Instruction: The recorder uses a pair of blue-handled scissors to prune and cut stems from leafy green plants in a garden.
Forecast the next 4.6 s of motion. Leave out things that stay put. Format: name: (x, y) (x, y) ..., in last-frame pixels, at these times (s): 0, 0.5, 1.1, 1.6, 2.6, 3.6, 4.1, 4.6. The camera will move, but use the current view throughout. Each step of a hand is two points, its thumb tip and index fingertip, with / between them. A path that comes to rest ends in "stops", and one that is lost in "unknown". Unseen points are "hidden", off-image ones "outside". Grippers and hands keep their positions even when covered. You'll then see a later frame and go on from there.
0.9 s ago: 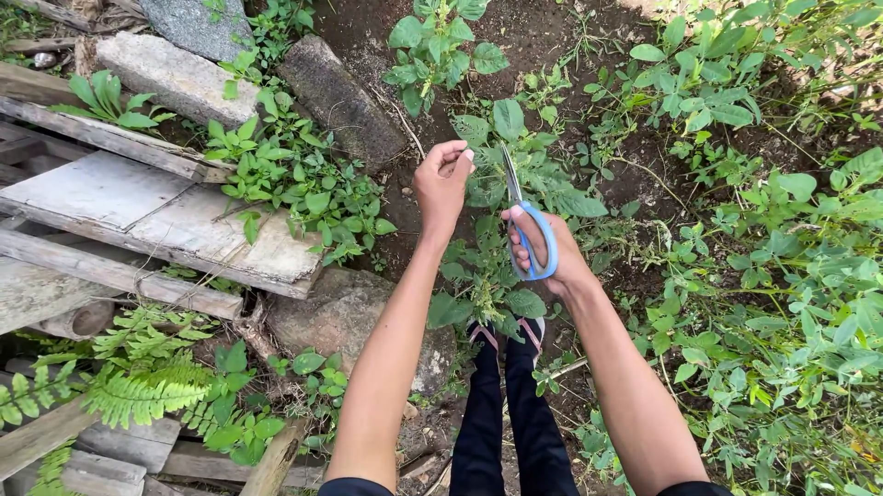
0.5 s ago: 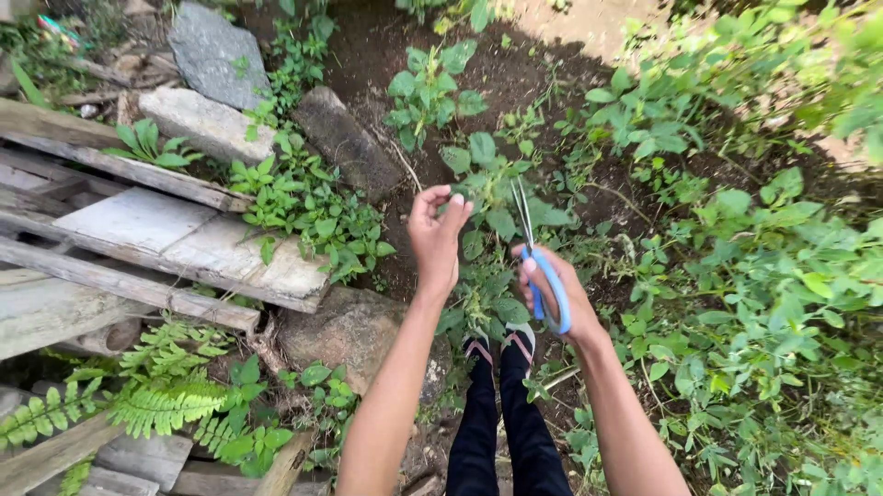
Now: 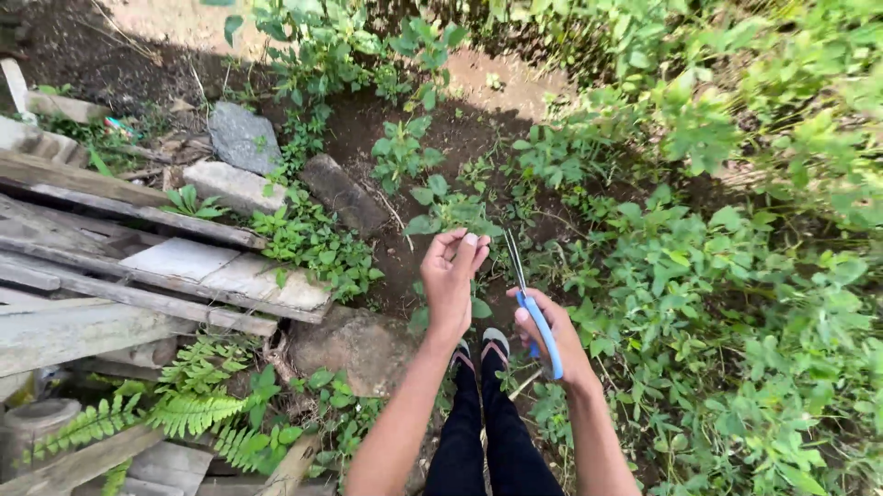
blue-handled scissors: (526, 303) (566, 329) (580, 301) (586, 306) (638, 302) (525, 246) (488, 231) (482, 226)
left hand: (469, 238)/(467, 233) (518, 265)/(512, 257) (538, 245)/(531, 233) (509, 221)/(507, 202) (432, 241)/(443, 224) (409, 237)/(418, 231) (434, 218)/(436, 211) (450, 212)/(439, 201)
right hand: (514, 313)/(507, 296) (548, 343)/(542, 319) (561, 314)/(553, 293) (566, 320)/(556, 292) (622, 313)/(611, 292) (516, 257)/(512, 247) (479, 237)/(487, 229) (474, 233)/(484, 227)

